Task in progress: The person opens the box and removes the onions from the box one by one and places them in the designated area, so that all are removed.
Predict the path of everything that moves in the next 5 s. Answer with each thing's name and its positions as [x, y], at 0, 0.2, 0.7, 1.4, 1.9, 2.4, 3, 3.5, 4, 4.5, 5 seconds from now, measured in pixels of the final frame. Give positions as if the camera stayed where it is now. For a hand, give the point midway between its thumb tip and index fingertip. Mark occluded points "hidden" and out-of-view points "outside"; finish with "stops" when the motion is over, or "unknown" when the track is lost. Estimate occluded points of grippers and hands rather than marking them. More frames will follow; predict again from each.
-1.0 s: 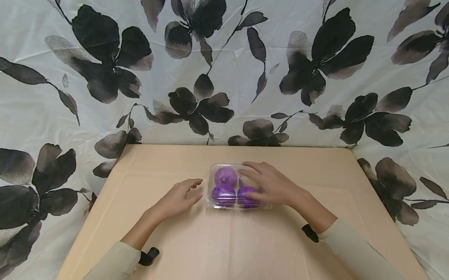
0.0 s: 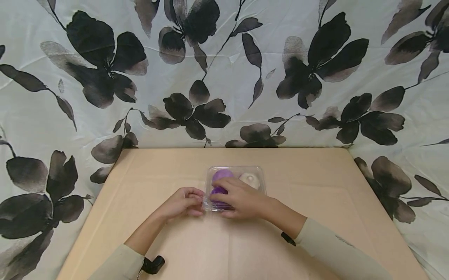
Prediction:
right hand: [213, 207] [213, 207] [211, 205] [206, 212] [207, 212] [206, 209] [208, 201] [210, 199] [207, 196] [209, 193] [208, 182]

